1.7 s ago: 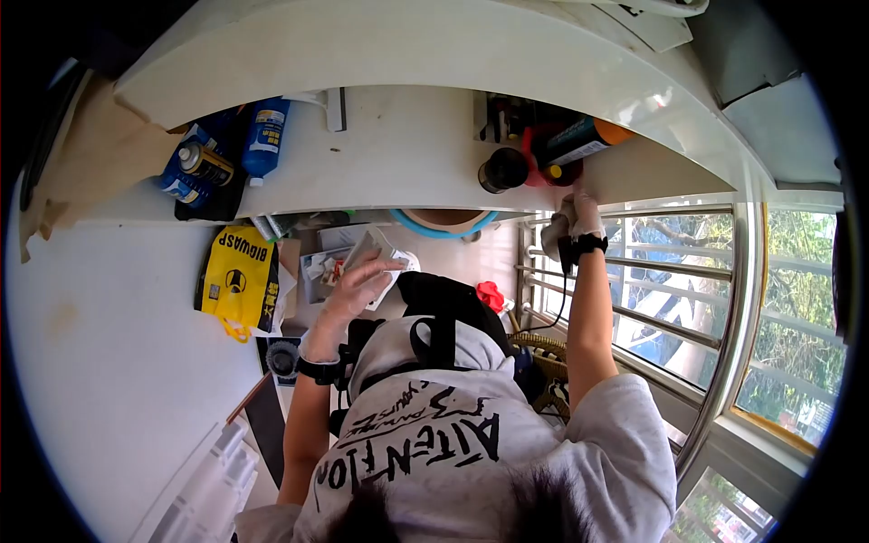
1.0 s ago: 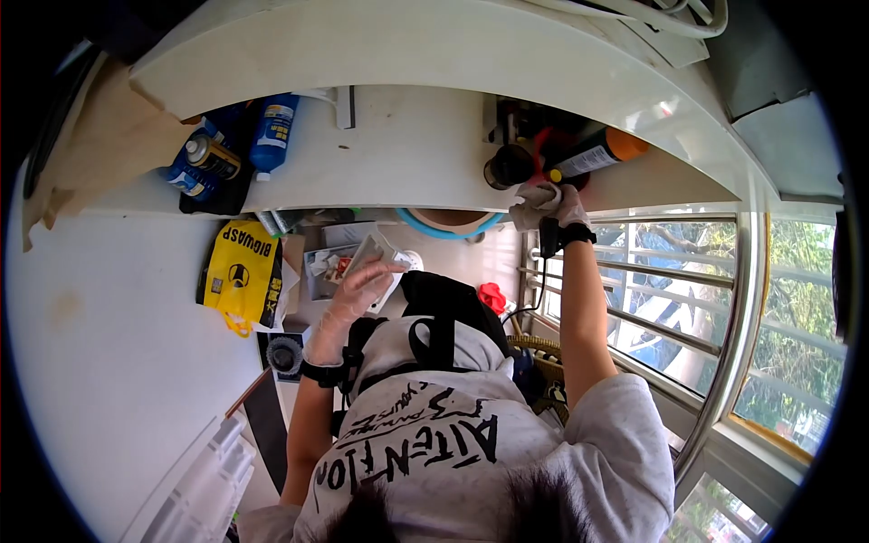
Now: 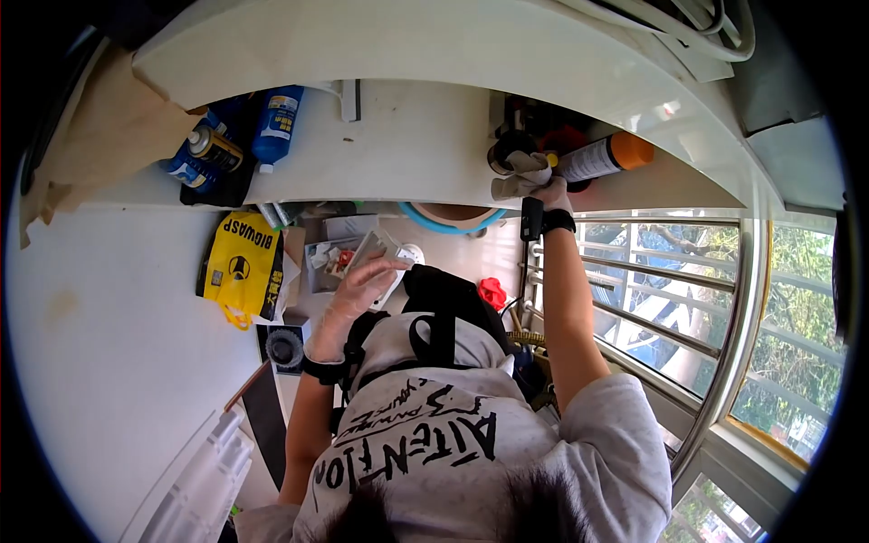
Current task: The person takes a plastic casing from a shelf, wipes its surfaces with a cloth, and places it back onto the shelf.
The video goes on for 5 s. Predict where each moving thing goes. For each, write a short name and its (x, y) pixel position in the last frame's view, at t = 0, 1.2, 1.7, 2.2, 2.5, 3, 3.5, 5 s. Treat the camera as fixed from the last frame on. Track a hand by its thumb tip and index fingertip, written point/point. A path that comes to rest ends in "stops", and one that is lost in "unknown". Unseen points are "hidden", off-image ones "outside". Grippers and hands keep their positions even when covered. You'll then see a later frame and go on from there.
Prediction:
white plastic casing: (377, 258) (382, 258) (368, 256) (354, 261) (353, 259) (357, 250) (267, 294) (201, 417)
grey cloth: (521, 176) (524, 193) (495, 190) (497, 185) (507, 213) (499, 188) (331, 303) (270, 402)
left hand: (394, 272)/(404, 265) (396, 268)/(407, 263) (379, 262)/(390, 258) (362, 268)/(373, 263) (360, 265)/(372, 261) (364, 262)/(377, 254) (276, 296)/(296, 277) (181, 418)/(165, 375)
right hand: (544, 163)/(531, 152) (556, 168)/(543, 166) (520, 153)/(505, 160) (512, 158)/(502, 159) (518, 178)/(506, 181) (519, 157)/(501, 162) (359, 297)/(337, 260) (285, 412)/(267, 374)

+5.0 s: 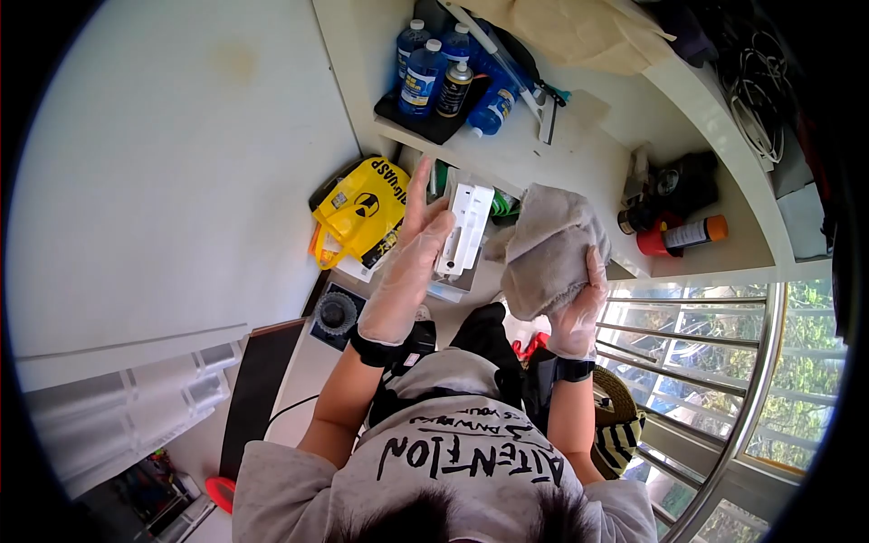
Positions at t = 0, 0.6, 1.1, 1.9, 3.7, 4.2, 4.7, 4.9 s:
white plastic casing: (463, 228) (470, 265) (453, 232) (433, 215) (464, 263) (446, 232) (443, 195) (439, 205)
grey cloth: (550, 251) (491, 227) (556, 206) (486, 281) (479, 182) (538, 232) (508, 251) (528, 218)
left hand: (451, 209)/(441, 168) (487, 268)/(482, 238) (380, 224)/(430, 199) (357, 219)/(392, 189) (402, 222)/(452, 218) (418, 214)/(439, 210) (399, 177)/(419, 165) (400, 180)/(424, 172)
right hand: (597, 246)/(577, 220) (504, 261)/(483, 224) (589, 177)/(570, 163) (529, 237)/(505, 223) (492, 277)/(466, 214) (570, 218)/(544, 193) (538, 231)/(517, 213) (544, 226)/(528, 201)

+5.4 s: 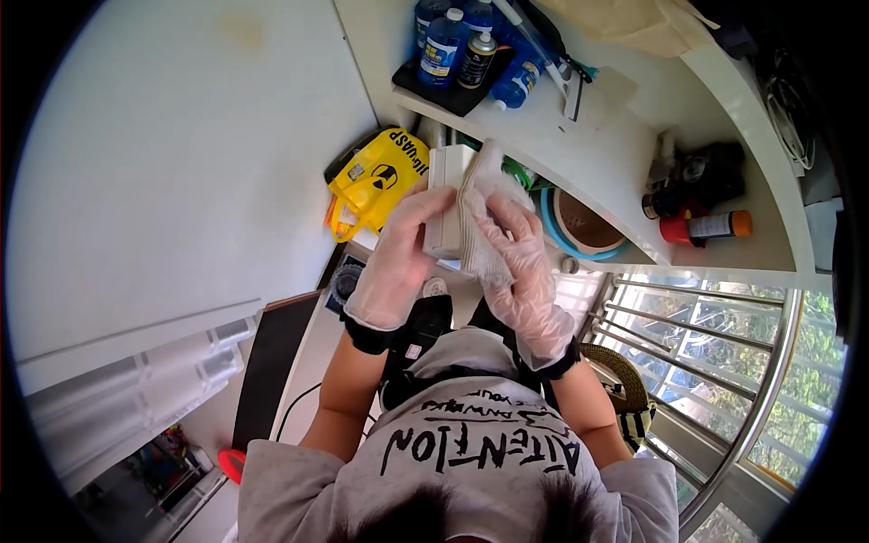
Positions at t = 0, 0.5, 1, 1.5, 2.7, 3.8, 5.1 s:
white plastic casing: (449, 201) (471, 193) (479, 195) (465, 194) (493, 195) (491, 186) (462, 206)
grey cloth: (486, 210) (493, 222) (516, 211) (549, 252) (535, 256) (496, 274) (502, 235)
left hand: (439, 176)/(455, 164) (449, 189)/(468, 174) (489, 228)/(497, 188) (481, 252)/(478, 220) (471, 183)/(508, 184) (472, 186)/(493, 163) (404, 204)/(453, 168)
right hand: (481, 271)/(478, 202) (506, 252)/(482, 196) (511, 240)/(498, 200) (601, 204)/(572, 181) (595, 224)/(566, 212) (511, 247)/(513, 235) (480, 244)/(478, 217)

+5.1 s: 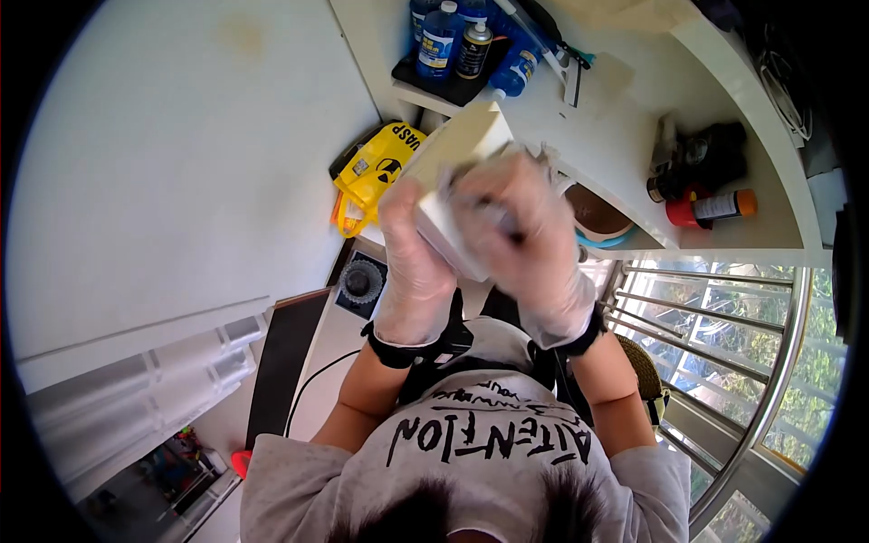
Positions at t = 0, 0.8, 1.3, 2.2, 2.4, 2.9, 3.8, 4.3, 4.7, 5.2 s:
white plastic casing: (459, 176) (469, 215) (514, 192) (531, 166) (514, 186) (520, 173) (515, 223) (504, 200) (511, 204) (479, 193)
grey cloth: (500, 201) (510, 209) (558, 222) (566, 211) (566, 205) (561, 214) (587, 192) (586, 232) (590, 170) (572, 224)
left hand: (401, 174)/(449, 142) (412, 189)/(460, 168) (491, 207)/(483, 156) (433, 131)/(494, 129) (432, 149)/(511, 139) (403, 170)/(498, 145) (475, 211)/(501, 156) (419, 142)/(475, 139) (443, 180)/(489, 143) (501, 198)/(488, 153)
right hand: (479, 213)/(475, 183) (481, 223)/(480, 196) (517, 251)/(511, 245) (540, 223)/(546, 206) (546, 206)/(554, 184) (542, 219)/(548, 197) (561, 198)/(570, 166) (573, 218)/(584, 185) (568, 163)/(576, 145) (593, 184)/(602, 173)

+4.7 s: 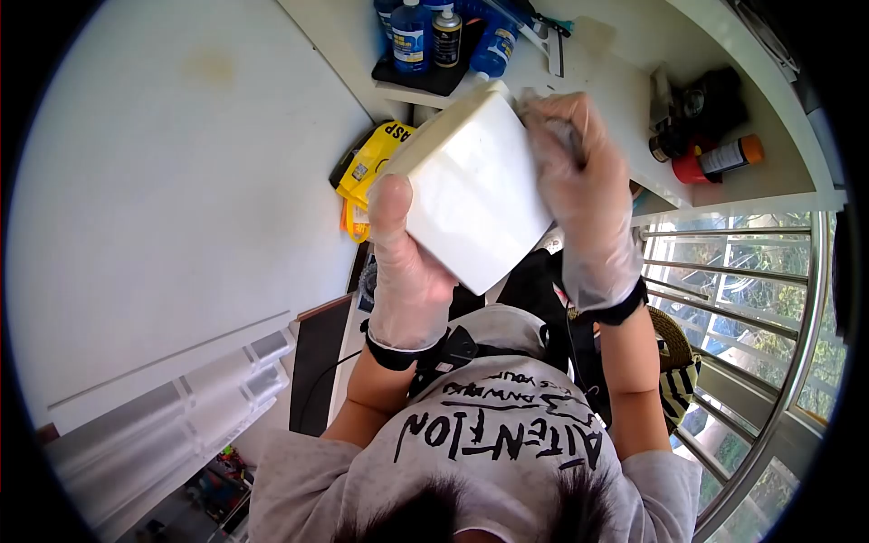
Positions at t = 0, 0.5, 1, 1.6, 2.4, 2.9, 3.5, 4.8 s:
white plastic casing: (471, 187) (444, 182) (521, 228) (532, 209) (530, 167) (534, 163) (529, 164) (538, 162)
grey cloth: (557, 136) (546, 197) (542, 270) (570, 241) (585, 183) (599, 183) (600, 173) (588, 202)
left hand: (382, 179)/(446, 129) (462, 184)/(449, 139) (524, 264)/(524, 213) (533, 222)/(522, 176) (539, 188)/(520, 133) (540, 188)/(519, 127) (541, 208)/(506, 133) (527, 207)/(517, 139)
right hand: (533, 133)/(536, 112) (562, 151)/(569, 136) (539, 203)/(527, 200) (587, 157)/(572, 156) (573, 178)/(577, 156) (575, 186)/(583, 158) (569, 166)/(575, 144) (572, 214)/(583, 193)

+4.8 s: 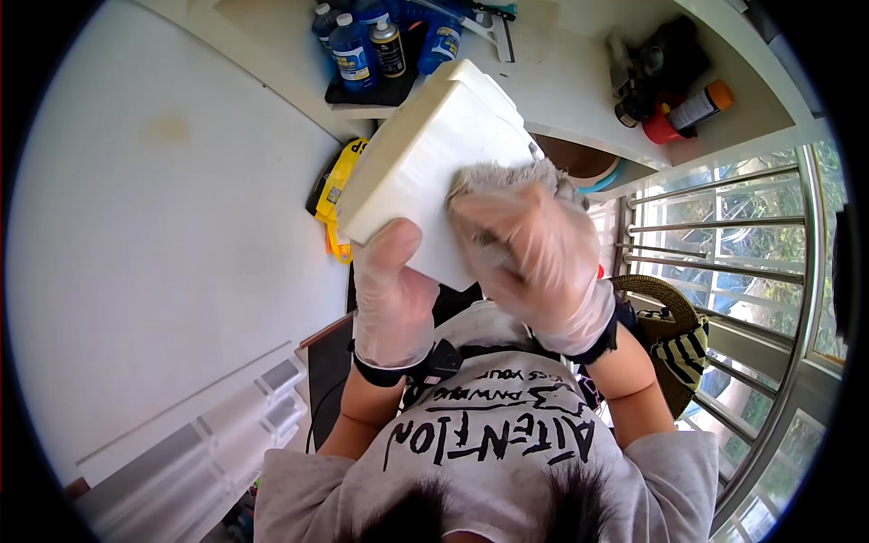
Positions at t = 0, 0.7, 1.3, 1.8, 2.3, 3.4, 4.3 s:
white plastic casing: (434, 170) (450, 172) (482, 186) (493, 191) (511, 191) (497, 179) (453, 206)
grey cloth: (500, 197) (534, 184) (587, 192) (616, 156) (598, 133) (576, 172) (473, 209)
left hand: (414, 223)/(421, 149) (430, 231)/(431, 148) (437, 200)/(449, 156) (432, 205)/(448, 151) (444, 207)/(458, 148) (493, 232)/(462, 150) (479, 259)/(445, 179)
right hand: (489, 212)/(487, 190) (528, 178)/(527, 161) (554, 181)/(560, 158) (636, 111)/(634, 107) (584, 122)/(584, 116) (583, 133)/(583, 115) (466, 229)/(441, 200)

